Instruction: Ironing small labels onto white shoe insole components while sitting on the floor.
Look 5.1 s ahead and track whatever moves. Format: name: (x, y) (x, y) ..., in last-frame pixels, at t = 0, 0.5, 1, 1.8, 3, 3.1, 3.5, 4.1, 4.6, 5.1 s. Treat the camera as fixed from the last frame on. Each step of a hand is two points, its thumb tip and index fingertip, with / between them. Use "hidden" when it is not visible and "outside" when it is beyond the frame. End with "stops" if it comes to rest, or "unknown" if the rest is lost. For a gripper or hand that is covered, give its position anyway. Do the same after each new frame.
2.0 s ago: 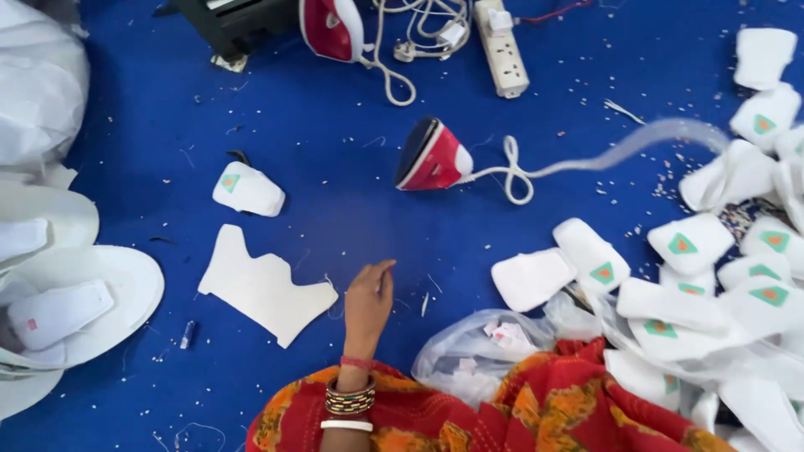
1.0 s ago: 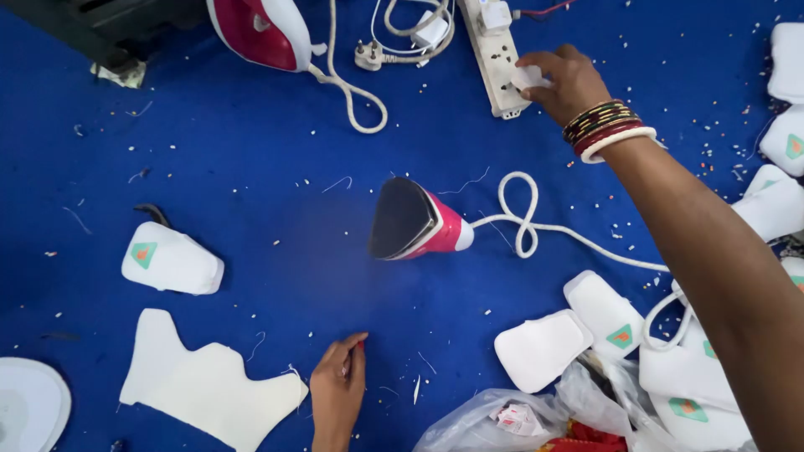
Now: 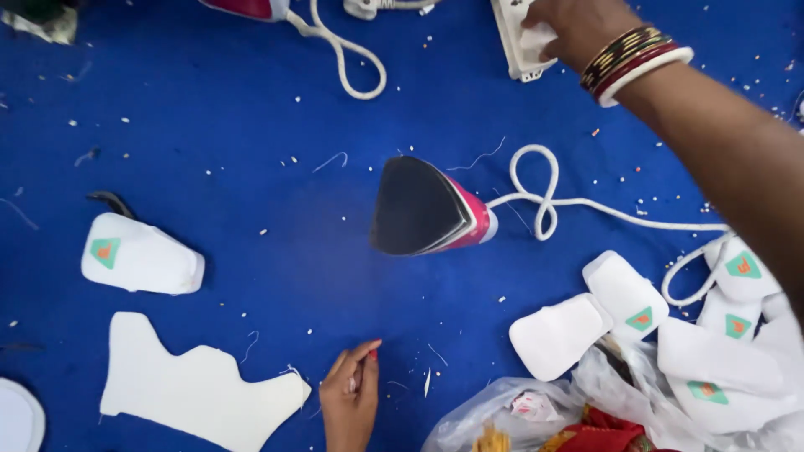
white plug of the iron cord: (538, 41) (529, 72) stops
white padded shoe piece: (559, 336) (559, 336) (559, 336) (559, 336) (559, 336) (559, 336) (572, 350) (633, 410) (633, 410) (550, 329)
left hand: (373, 358)/(375, 342) (384, 357)/(388, 344) (373, 383)/(375, 370) (342, 403)/(342, 391) outside outside unknown
right hand: (543, 58)/(529, 23) (541, 157)/(545, 122) (539, 245)/(550, 196) (622, 133)/(619, 122) (574, 313)/(577, 299) (574, 314)/(575, 300) (556, 313)/(551, 302) (376, 386)/(388, 319) (452, 384)/(441, 356) (565, 313)/(568, 285)

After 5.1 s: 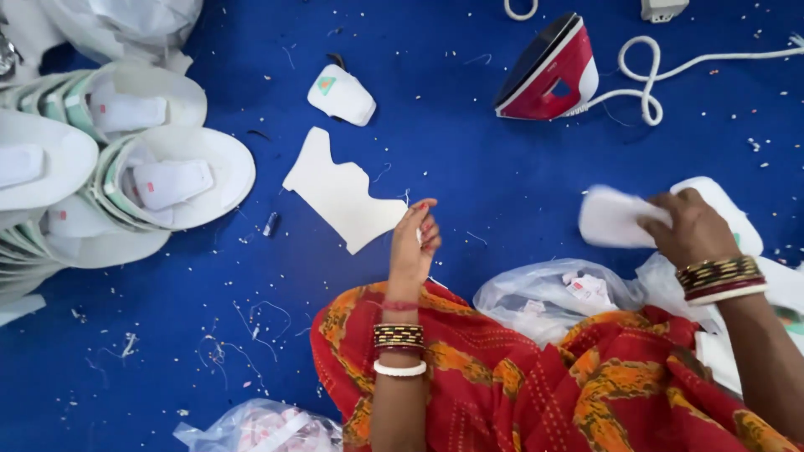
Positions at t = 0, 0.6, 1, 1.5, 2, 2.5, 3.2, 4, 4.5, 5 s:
pink and white electric iron: (550, 73) (550, 73) (563, 66) (681, 85) (664, 83) stops
white padded shoe piece: (621, 218) (487, 210) (487, 210) (487, 210) (494, 205) (491, 199) (487, 184) (486, 203) stops
bunch of small red and white labels: (420, 234) (436, 220) (441, 218) (447, 217) (452, 215) (451, 218) (469, 225) hidden hidden hidden
small red and white label: hidden hidden hidden hidden hidden hidden (490, 211) (494, 187) stops
left hand: (425, 209)/(434, 206) (429, 203)/(439, 203) (453, 204)/(458, 210) (458, 208)/(463, 212) (471, 210)/(466, 202) (445, 197)/(463, 191) (466, 204)/(491, 198) (484, 219)/(483, 204) stops
right hand: (641, 224)/(655, 203) (497, 246)/(510, 223) (572, 98)/(602, 69) (701, 113)/(709, 82) (524, 211)/(550, 184) (514, 213)/(540, 175) (488, 223)/(489, 200) (498, 185)/(495, 182) (501, 185)/(501, 182) (495, 175)/(489, 172)

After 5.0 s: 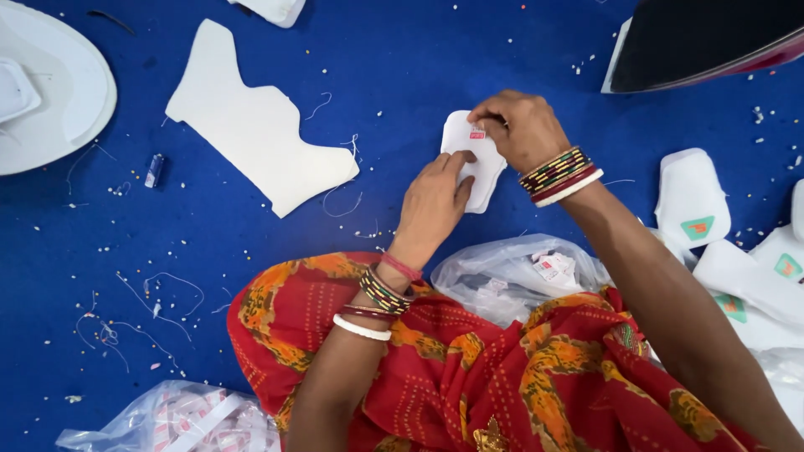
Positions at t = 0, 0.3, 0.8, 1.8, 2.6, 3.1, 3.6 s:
white padded shoe piece with green logo: (270, 9) (270, 9) (270, 9) outside (244, 15) stops
left hand: (470, 179)/(471, 159) (471, 180)/(469, 146) (466, 173)/(464, 133) stops
right hand: (482, 121)/(475, 116) (482, 120)/(478, 115) (392, 78)/(397, 59) outside (506, 158)/(476, 128) (501, 164)/(475, 121) (506, 164)/(474, 123)

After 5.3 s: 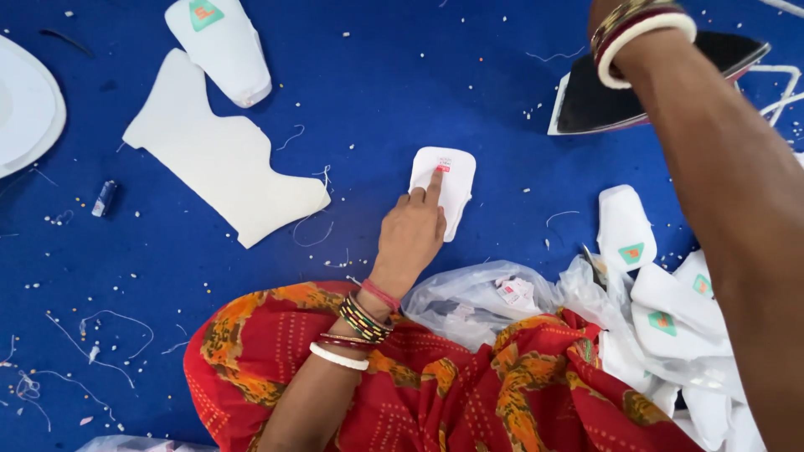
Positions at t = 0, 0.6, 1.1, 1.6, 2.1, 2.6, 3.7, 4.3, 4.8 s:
pink and white electric iron: (641, 88) (641, 88) (641, 88) (641, 88) (641, 88) (527, 152) (499, 143) (579, 89) (581, 114)
left hand: (440, 213)/(436, 170) (438, 215)/(434, 171) (437, 216)/(434, 173) (434, 216)/(431, 173) (432, 216)/(429, 173) (433, 220)/(429, 175) (437, 220)/(433, 196) (435, 218)/(444, 177) (434, 217)/(442, 176)

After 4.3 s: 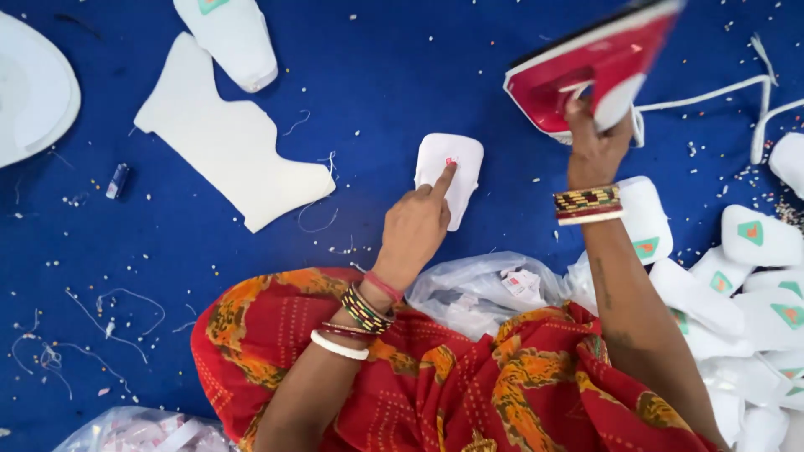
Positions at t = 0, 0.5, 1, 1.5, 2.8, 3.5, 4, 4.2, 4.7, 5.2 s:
pink and white electric iron: (590, 73) (591, 98) (591, 98) (591, 98) (591, 98) (575, 84) (482, 150) (478, 131) (484, 143) (461, 155)
white padded shoe piece: (448, 178) (446, 182) (448, 183) (448, 184) (443, 183) (445, 196) (438, 189) (448, 192) (445, 190) (438, 195)
left hand: (441, 205)/(451, 163) (440, 204)/(449, 162) (442, 208)/(437, 168) (444, 208)/(447, 162) (443, 208)/(445, 160) (444, 209)/(446, 160) (444, 208)/(446, 158) (443, 207)/(446, 157) (441, 205)/(443, 159) (440, 199)/(407, 184)
right hand: (571, 105)/(587, 91) (553, 161)/(584, 160) (458, 166)/(458, 151) (455, 156)/(449, 132) (459, 150)/(454, 131) (575, 115)/(587, 95) (464, 148)/(510, 128) (456, 131)/(500, 111) (460, 142)/(505, 121) (450, 146)/(494, 128)

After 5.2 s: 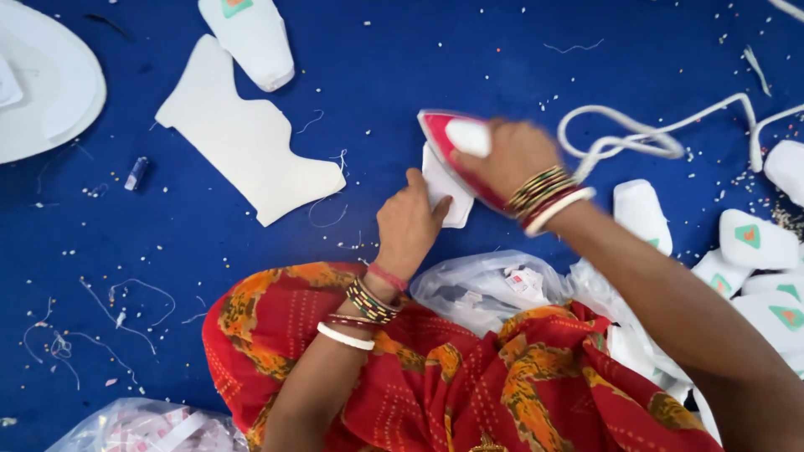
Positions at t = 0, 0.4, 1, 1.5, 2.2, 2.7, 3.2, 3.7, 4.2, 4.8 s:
pink and white electric iron: (471, 154) (454, 124) (476, 144) (487, 110) (599, 77) (579, 83) stops
white padded shoe piece: (450, 188) (454, 185) (457, 190) (463, 182) (453, 159) (224, 129) stops
white padded shoe piece with green logo: (642, 217) (642, 217) (642, 217) (642, 217) (642, 217) (643, 207) (475, 197) stops
bunch of small red and white labels: hidden hidden hidden hidden hidden (358, 181) (404, 190) (429, 204) hidden hidden
small red and white label: hidden hidden hidden (462, 152) (454, 130) (188, 131) stops
small red and white label: hidden hidden hidden hidden hidden hidden hidden (453, 199) (478, 176) (482, 169)
left hand: (450, 199)/(418, 184) (451, 201)/(419, 199) (455, 201)/(423, 200) (455, 201)/(423, 200) (428, 170)/(407, 175) (360, 154)/(368, 146) (400, 168)/(417, 160) (437, 193)/(455, 164) (463, 215)/(463, 200) (465, 219)/(466, 180)
right hand: (461, 147)/(504, 130) (439, 124)/(475, 111) (453, 141)/(492, 124) (463, 108)/(506, 87) (650, 115)/(637, 100) (626, 215)/(666, 198) (489, 211)/(475, 191) (464, 193)/(466, 181) (482, 175)/(479, 170) (485, 168)/(487, 162)

